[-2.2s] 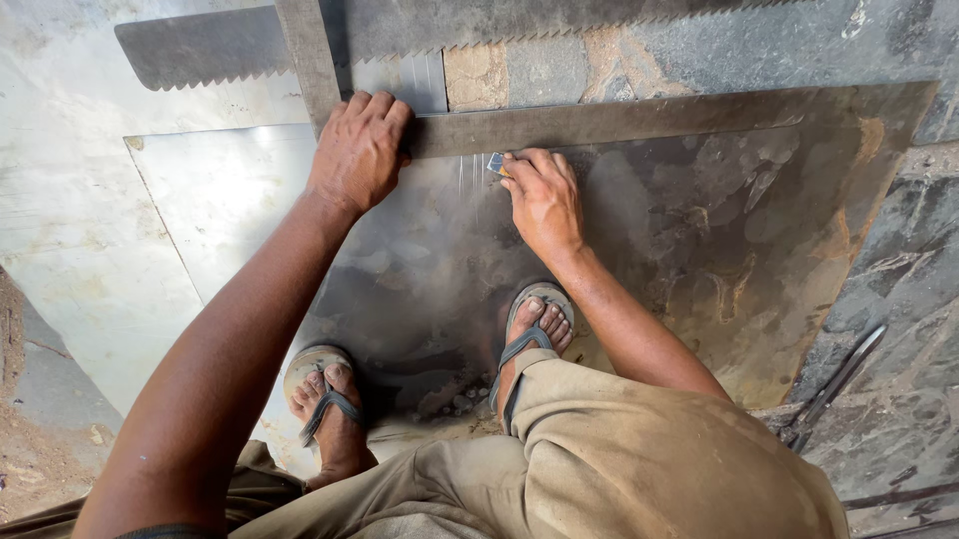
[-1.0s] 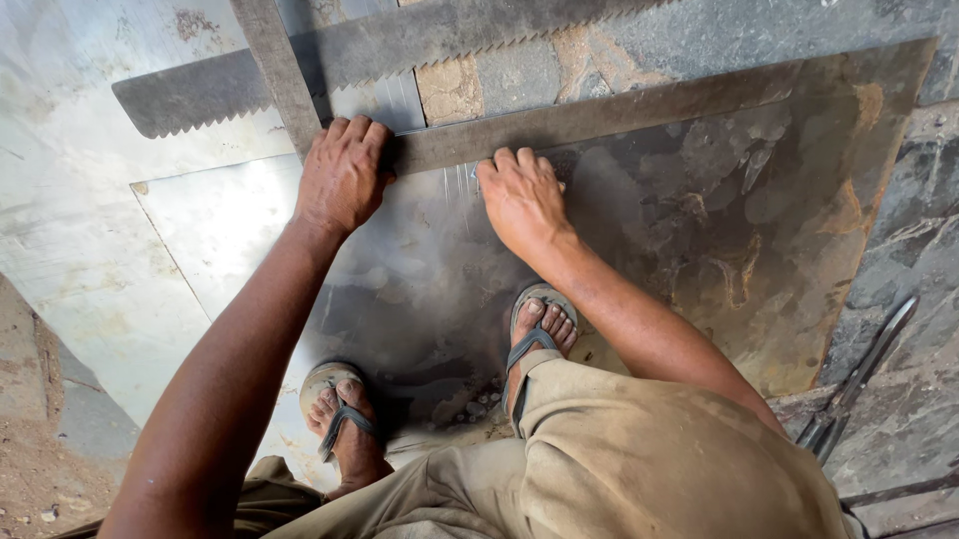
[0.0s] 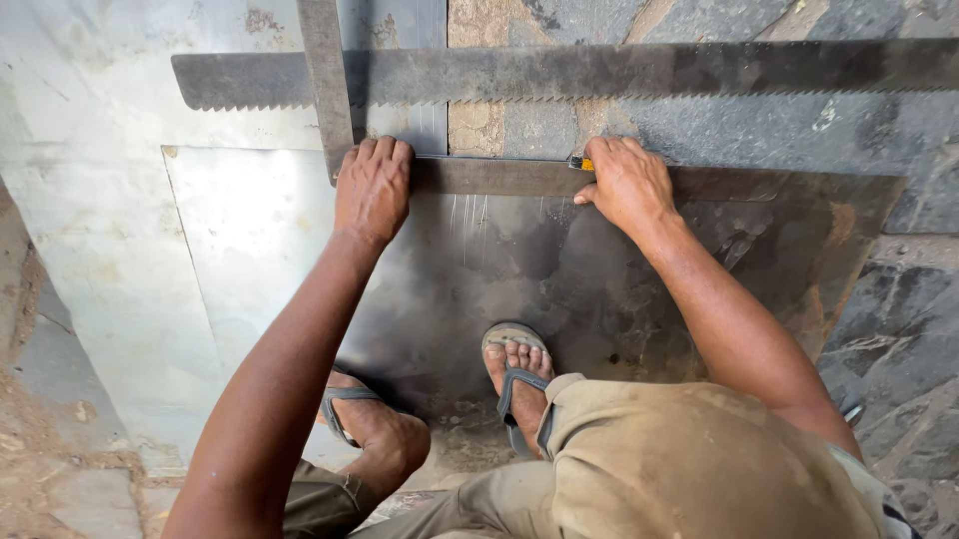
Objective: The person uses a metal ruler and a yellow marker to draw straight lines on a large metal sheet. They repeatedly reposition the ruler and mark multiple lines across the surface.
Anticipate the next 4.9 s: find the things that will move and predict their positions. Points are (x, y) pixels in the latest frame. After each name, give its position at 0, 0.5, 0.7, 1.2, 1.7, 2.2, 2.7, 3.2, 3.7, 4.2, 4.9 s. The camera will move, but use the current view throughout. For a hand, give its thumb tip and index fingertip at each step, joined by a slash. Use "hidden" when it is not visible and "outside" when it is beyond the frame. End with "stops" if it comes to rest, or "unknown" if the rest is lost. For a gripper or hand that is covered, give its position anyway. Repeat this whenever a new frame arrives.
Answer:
L-shaped metal ruler: (539, 178) (717, 198) (698, 195) (679, 194) (686, 201) (681, 195) (678, 192) (683, 193) (683, 196) (690, 194) (680, 195)
yellow marker: (581, 163) (762, 183) (748, 193) (737, 190) (752, 197) (688, 232) (654, 224) (654, 224) (660, 228) (641, 264) (728, 190)
left hand: (397, 162)/(399, 161) (586, 174)/(581, 162) (578, 185)/(571, 172) (563, 192)/(561, 165) (563, 187)/(562, 173) (549, 188)/(554, 177) (550, 188)/(555, 175) (551, 190)/(553, 180) (550, 191)/(553, 183) (561, 177)/(561, 173) (560, 187)/(555, 183)
right hand: (574, 199)/(595, 162) (729, 221)/(767, 173) (715, 223)/(745, 184) (708, 219)/(739, 180) (718, 216)/(752, 173) (678, 243)/(696, 227) (649, 230)/(658, 217) (652, 232)/(659, 218) (658, 238)/(667, 223) (644, 270)/(647, 258) (697, 227)/(738, 185)

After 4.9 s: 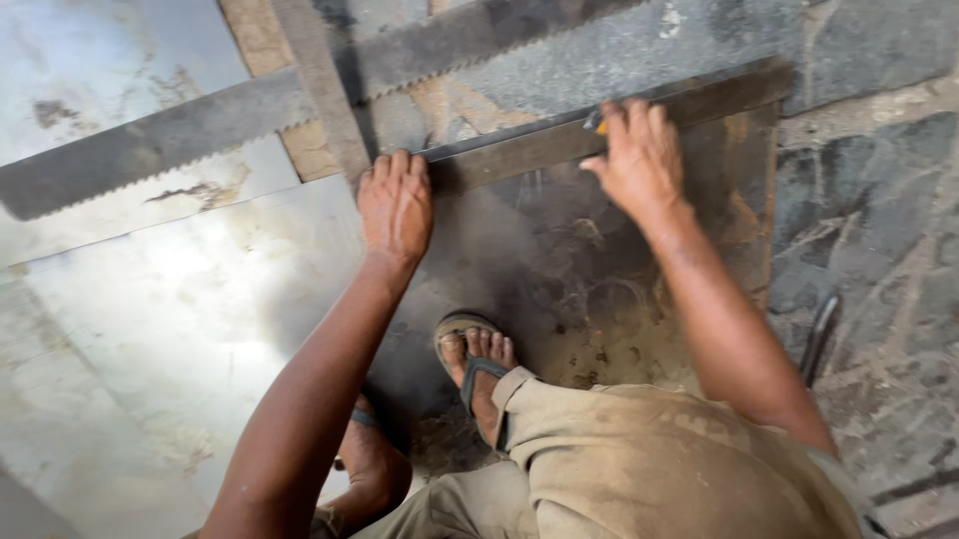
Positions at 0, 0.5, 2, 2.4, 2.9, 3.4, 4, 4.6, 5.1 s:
L-shaped metal ruler: (547, 144) (406, 132) (423, 247) (428, 376) (403, 364) (399, 352) (402, 371) (401, 373) (404, 379)
yellow marker: (598, 123) (497, 190) (424, 286) (448, 422) (429, 411) (433, 413) (431, 412) (429, 406) (429, 403)
left hand: (422, 175)/(419, 173) (302, 81)/(314, 44) (301, 103)/(314, 24) (336, 193)/(351, 188) (339, 207)/(381, 227) (353, 206)/(375, 228) (341, 204)/(366, 220) (326, 205)/(368, 223) (325, 208)/(370, 229)
right hand: (584, 170)/(605, 115) (481, 204)/(511, 174) (413, 290)/(468, 287) (420, 418)/(469, 423) (399, 405)/(441, 411) (404, 411)/(435, 419) stops

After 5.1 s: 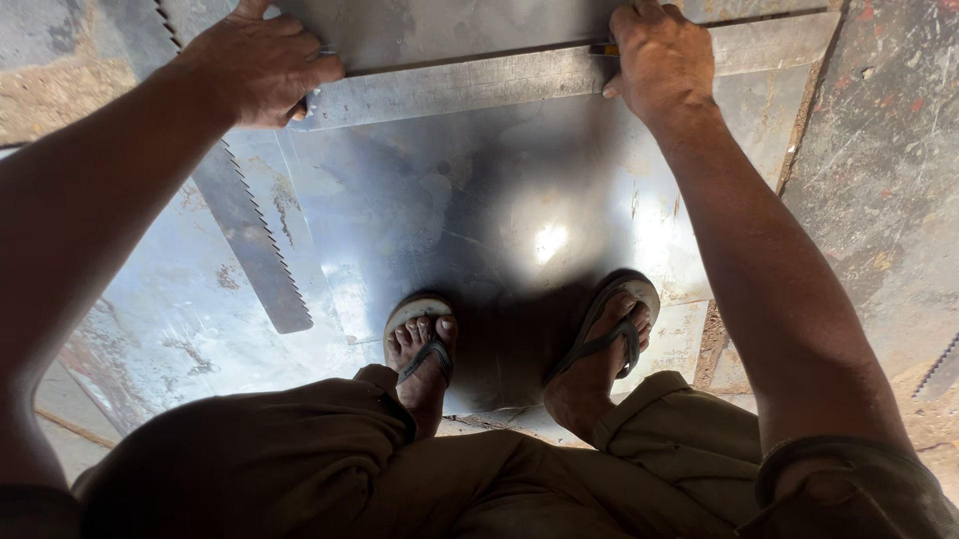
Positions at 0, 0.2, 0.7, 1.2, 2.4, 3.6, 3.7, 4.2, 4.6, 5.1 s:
L-shaped metal ruler: (539, 75) (539, 74) (536, 76) (527, 77) (535, 74) (562, 75) (561, 73) (555, 75) (552, 76) (530, 83)
yellow marker: (605, 49) (605, 49) (615, 46) (626, 44) (641, 42) (528, 125) (524, 124) stops
left hand: (291, 113)/(321, 68) (292, 115)/(320, 73) (289, 117)/(359, 64) (303, 105)/(370, 66) (319, 94)/(369, 72) (290, 114)/(357, 76) (291, 112)/(358, 74) (291, 115)/(357, 75) (295, 114)/(359, 76) (303, 104)/(366, 75)
right hand: (610, 89)/(631, 40) (607, 90)/(628, 35) (611, 90)/(631, 35) (619, 90)/(645, 31) (634, 92)/(655, 39) (527, 142)/(539, 123) (522, 141)/(534, 122) stops

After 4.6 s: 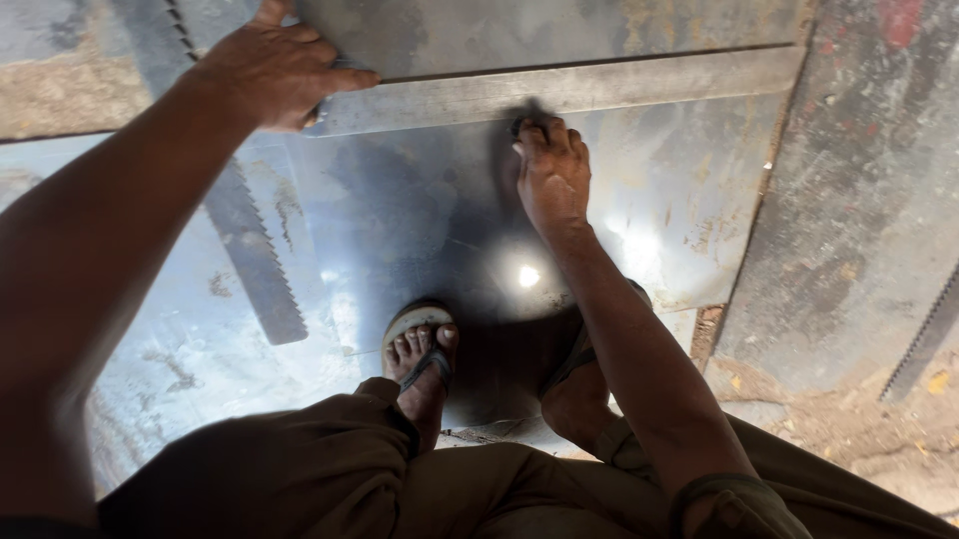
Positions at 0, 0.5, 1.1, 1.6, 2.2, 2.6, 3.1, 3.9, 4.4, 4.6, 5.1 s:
yellow marker: (521, 129) (521, 130) (521, 140) (599, 107) (589, 70) (591, 69) (520, 134) (521, 141) (481, 247) (473, 206) (517, 172)
left hand: (302, 118)/(368, 83) (310, 108)/(375, 82) (318, 111)/(385, 72) (306, 118)/(372, 84) (308, 106)/(364, 73) (418, 133)/(410, 72) (416, 135)/(411, 75) (420, 138)/(413, 82) (420, 134)/(413, 76) stops
right hand: (522, 144)/(529, 129) (521, 145)/(529, 132) (521, 143)/(531, 135) (573, 129)/(605, 101) (591, 105)/(610, 52) (594, 106)/(613, 60) (520, 151)/(529, 139) (523, 157)/(527, 137) (496, 220)/(499, 207) (475, 220)/(483, 208) (512, 190)/(519, 180)

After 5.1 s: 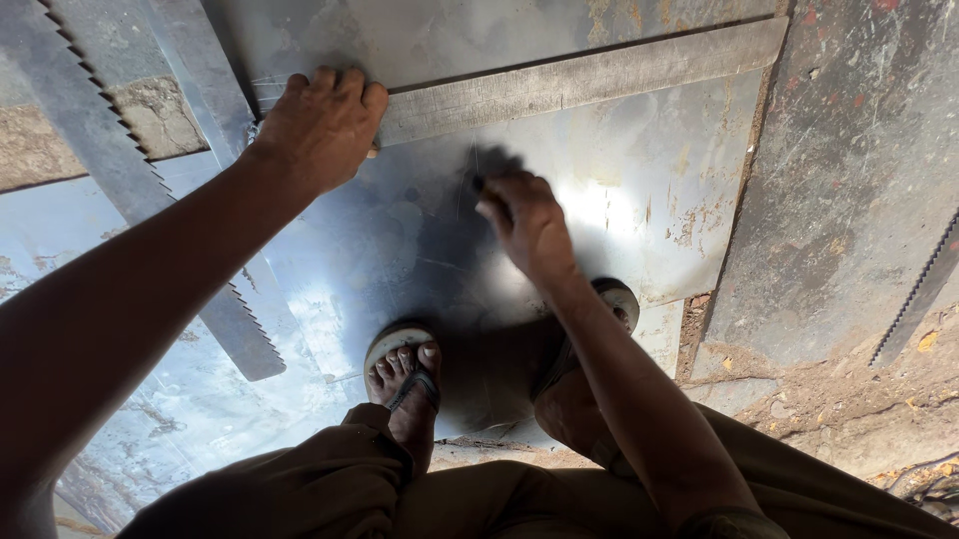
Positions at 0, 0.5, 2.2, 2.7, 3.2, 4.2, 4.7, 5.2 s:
L-shaped metal ruler: (524, 90) (520, 91) hidden (500, 228) (505, 236) (489, 248) (490, 199) (456, 187)
yellow marker: (481, 184) (496, 137) hidden (548, 237) (544, 259) (531, 280) (536, 222) (506, 184)
large metal sheet: (517, 142) (517, 142) (517, 142) (520, 163) (515, 109) (516, 174) (527, 159) (499, 155)
left hand: (370, 145)/(357, 96) (367, 148)/(355, 98) (297, 307)/(261, 282) (345, 367)/(327, 368) (346, 358)/(324, 356) (325, 373)/(356, 365) (320, 333)/(322, 329) (261, 301)/(256, 298)
right hand: (477, 204)/(484, 192) (497, 159)/(507, 143) unknown

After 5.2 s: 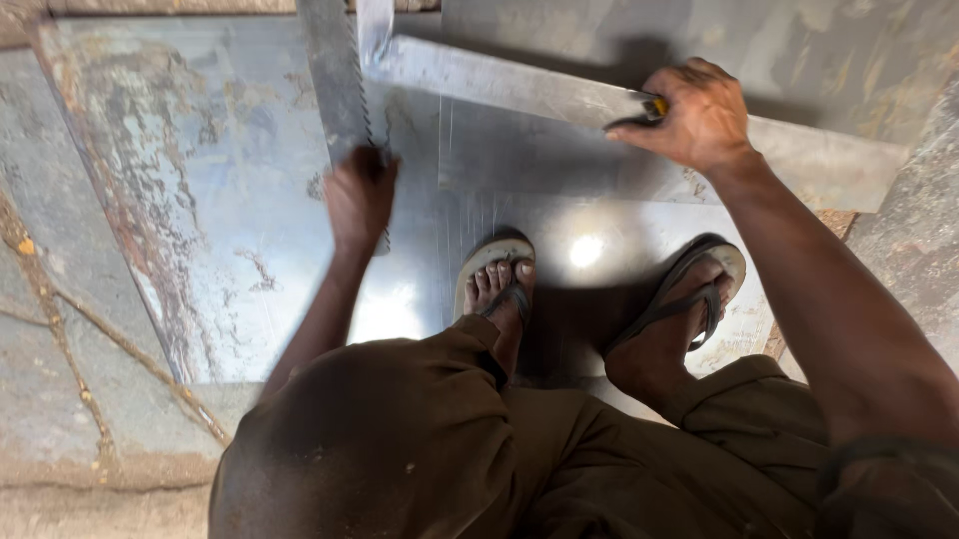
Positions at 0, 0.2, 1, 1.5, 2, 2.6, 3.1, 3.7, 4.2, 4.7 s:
L-shaped metal ruler: (599, 105) (607, 110) (650, 124) (665, 121) (691, 127) stops
yellow marker: (650, 106) (659, 109) (721, 132) (727, 119) (667, 171) (651, 157) (628, 229) (644, 164) (659, 171) (660, 158)
left hand: (403, 164)/(399, 162) (420, 105)/(429, 73) (475, 120)/(520, 94) (508, 99)/(532, 96) (468, 126)/(520, 95) (470, 125)/(518, 95) (463, 128)/(510, 97) (467, 125)/(516, 95) stops
right hand: (619, 141)/(659, 106) (630, 146)/(663, 104) (701, 164)/(729, 121) (711, 148)/(737, 110) (668, 184)/(677, 171) (647, 173)/(659, 161) (640, 212)/(641, 204) (641, 185)/(643, 180) (656, 190)/(672, 175) (658, 176)/(669, 161)

